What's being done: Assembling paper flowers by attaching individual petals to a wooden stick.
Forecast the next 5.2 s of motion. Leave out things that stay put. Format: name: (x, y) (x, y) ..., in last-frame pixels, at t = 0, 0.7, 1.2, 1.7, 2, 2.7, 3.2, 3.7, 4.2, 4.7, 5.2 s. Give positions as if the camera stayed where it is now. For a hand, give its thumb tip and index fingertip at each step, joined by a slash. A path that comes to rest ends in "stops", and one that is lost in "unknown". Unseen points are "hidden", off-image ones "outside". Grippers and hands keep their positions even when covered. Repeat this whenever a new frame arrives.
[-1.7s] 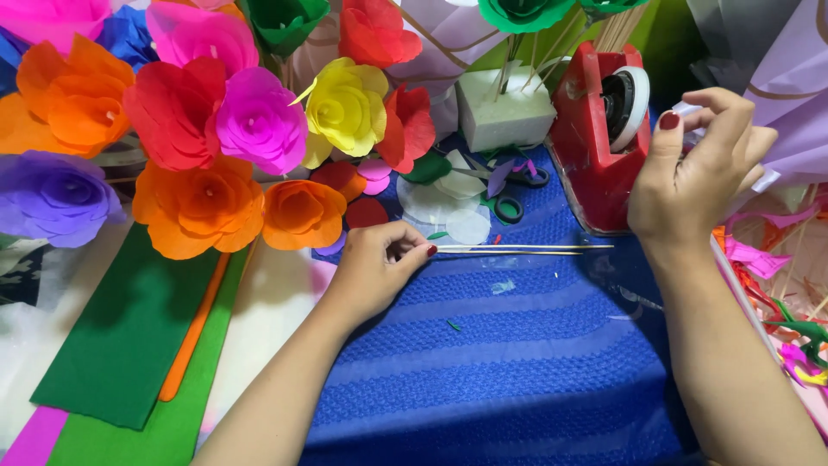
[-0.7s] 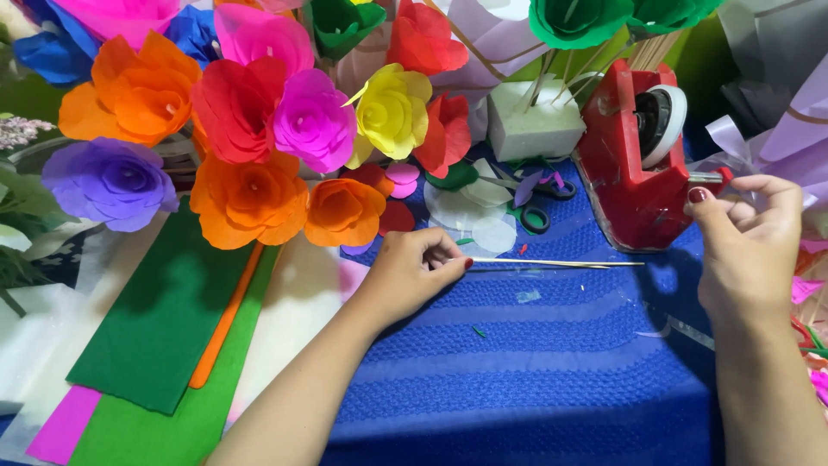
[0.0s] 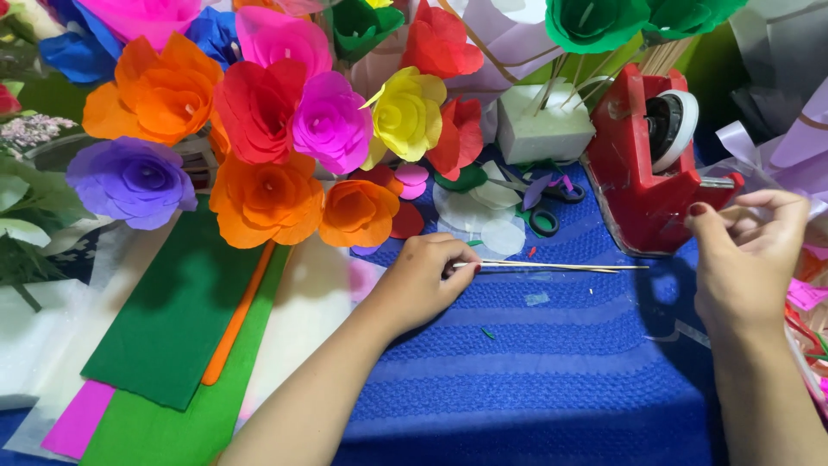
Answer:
thin wooden stick: (556, 265) (562, 199) (561, 195) (568, 199) (564, 196) (604, 173) (602, 176) (593, 163) (609, 176) (590, 166) (631, 163)
left hand: (473, 267)/(479, 268) (488, 249)/(470, 266) (506, 270)/(481, 293) (503, 266)/(491, 286) (486, 243)/(477, 259) (493, 243)/(494, 246) (499, 254)/(499, 251) (496, 255)/(502, 272) (496, 252)/(497, 253) (492, 255)/(496, 266) (464, 219)/(478, 242)
right hand: (701, 203)/(745, 200) (520, 246)/(553, 233) (516, 244)/(550, 225) (510, 249)/(499, 254) (506, 245)/(498, 247) (499, 243)/(493, 240) (504, 245)/(497, 247) (501, 245)/(497, 245) (504, 241)/(498, 238) (502, 245)/(498, 236) (542, 212)/(539, 226)

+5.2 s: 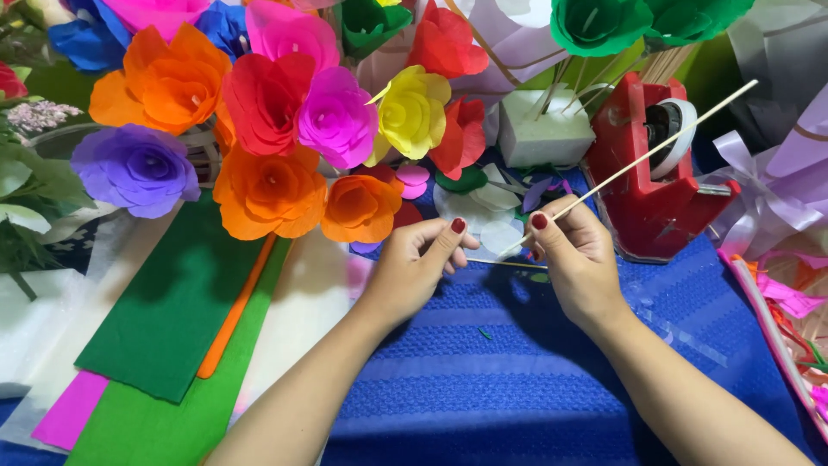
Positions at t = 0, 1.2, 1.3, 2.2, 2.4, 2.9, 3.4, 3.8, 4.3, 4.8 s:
thin wooden stick: (626, 170) (606, 180) (599, 184) (604, 198) (575, 203) (552, 202) (540, 208) (615, 209) (607, 210) (602, 210)
small piece of white tape: (507, 251) (490, 244) (494, 245) hidden hidden hidden hidden hidden hidden hidden
left hand: (460, 221)/(474, 244) (476, 245)/(483, 253) (478, 249)/(485, 257) (481, 250)/(479, 264) (483, 253)/(484, 267) (492, 274)/(494, 281) (489, 275)/(486, 287) (443, 228)/(436, 246) (407, 216)/(416, 210) (404, 219)/(401, 220)
right hand: (538, 216)/(534, 230) (509, 230)/(502, 226) (506, 232)/(501, 233) (525, 224)/(510, 235) (537, 215)/(519, 226) (538, 208)/(527, 224) (531, 210)/(525, 215) (573, 204)/(579, 212) (572, 200)/(572, 202) (567, 203)/(568, 202)

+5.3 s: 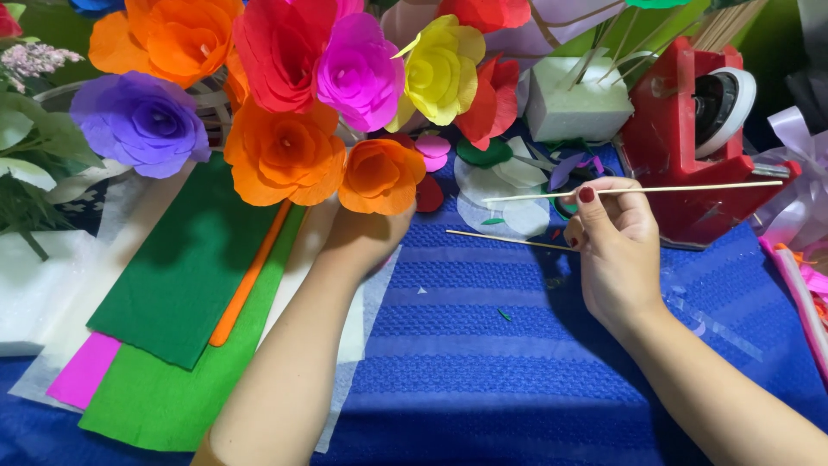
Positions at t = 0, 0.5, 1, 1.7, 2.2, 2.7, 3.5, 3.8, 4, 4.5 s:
thin wooden stick: (633, 190) (621, 191) (617, 192) (614, 192) (604, 197) (590, 202) (585, 201) (585, 192) (587, 190) (589, 185)
left hand: (426, 193)/(409, 200) (429, 197)/(418, 185) (428, 180)/(415, 171) (443, 212)/(437, 190) (434, 207)/(429, 205) (423, 201)/(433, 202) (413, 205)/(432, 207) stops
right hand: (587, 184)/(586, 188) (577, 191)/(578, 193) (573, 193)/(573, 193) (573, 190)/(570, 188) (562, 195)/(544, 185) (558, 197)/(532, 190) (556, 196)/(536, 190) (554, 187)/(536, 181) (555, 187)/(538, 180) (557, 180)/(540, 176)

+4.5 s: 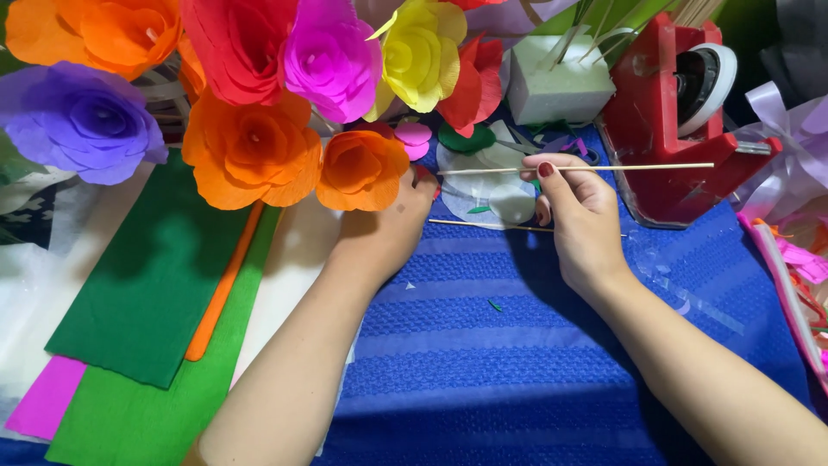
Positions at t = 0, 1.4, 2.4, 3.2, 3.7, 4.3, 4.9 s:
thin wooden stick: (577, 168) (583, 170) (580, 173) (577, 176) (583, 179) (580, 181) (548, 155)
left hand: (401, 200)/(419, 196) (414, 200)/(418, 195) (398, 201)/(412, 194) (403, 193)/(397, 191) (397, 189)/(397, 201) (383, 186)/(384, 198) (393, 208)/(424, 192)

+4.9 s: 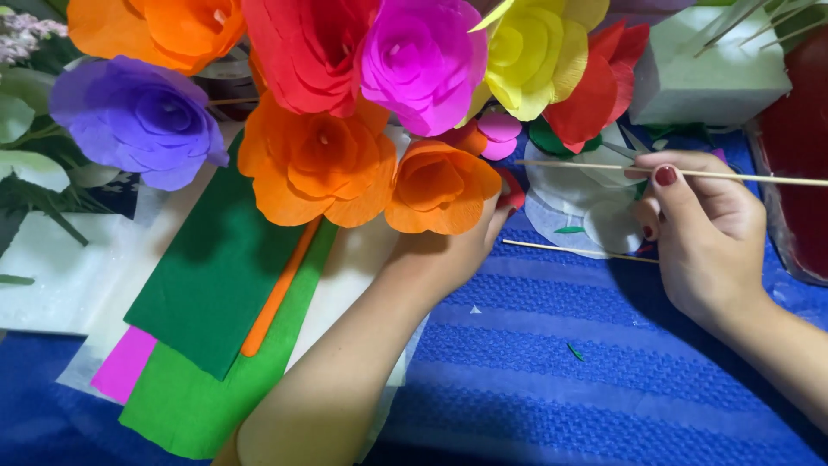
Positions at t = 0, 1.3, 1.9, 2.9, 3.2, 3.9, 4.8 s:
thin wooden stick: (679, 172) (682, 178) (756, 192) (627, 242) (629, 244) (603, 233) (606, 242)
left hand: (465, 206)/(503, 191) (498, 204)/(504, 198) (489, 231)/(498, 216) (485, 227)/(478, 230) (427, 159)/(434, 161) (409, 143)/(400, 139) (417, 157)/(403, 134)
right hand: (663, 167)/(641, 167) (682, 179)/(664, 166) (687, 172)/(670, 160) (649, 219)/(593, 208) (675, 269)/(602, 217) (615, 204)/(589, 212) (661, 319)/(587, 228)

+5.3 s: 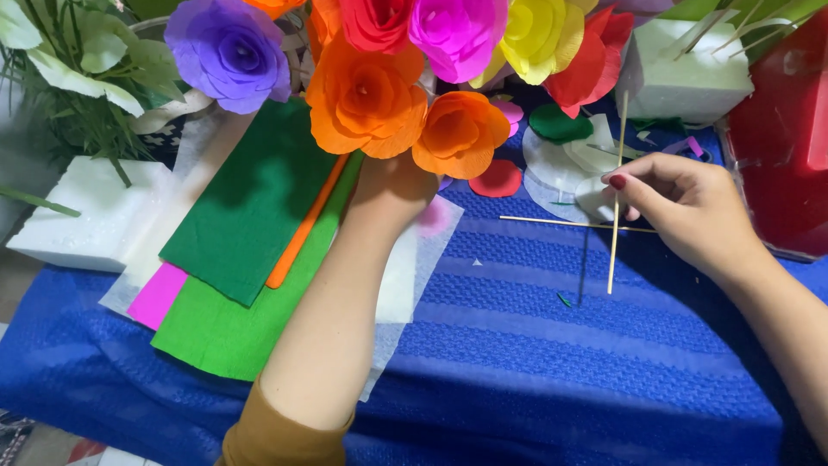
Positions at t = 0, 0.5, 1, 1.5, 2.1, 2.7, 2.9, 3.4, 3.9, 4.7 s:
thin wooden stick: (617, 193) (620, 191) (618, 189) (616, 188) (613, 190) (613, 190) (614, 189) (613, 190) (615, 190) (578, 222)
round magenta paper petal: (435, 216) (435, 216) (435, 216) (435, 216) (435, 216) (433, 232) (433, 236) (432, 234) (465, 217) (556, 208)
left hand: (431, 136)/(424, 108) (428, 144)/(426, 112) (426, 147)/(433, 113) (426, 150)/(433, 110) (426, 234)/(428, 198) (421, 215)/(432, 213) (426, 234)/(429, 227) (415, 214)/(427, 217) (455, 201)/(446, 198) (541, 204)/(553, 205)
right hand: (613, 180)/(607, 188) (615, 180)/(610, 185) (613, 180)/(609, 186) (610, 180)/(606, 187) (608, 181)/(603, 185) (609, 181)/(603, 185) (609, 180)/(603, 184) (608, 180)/(602, 184) (610, 180)/(605, 185) (583, 213)/(564, 207)

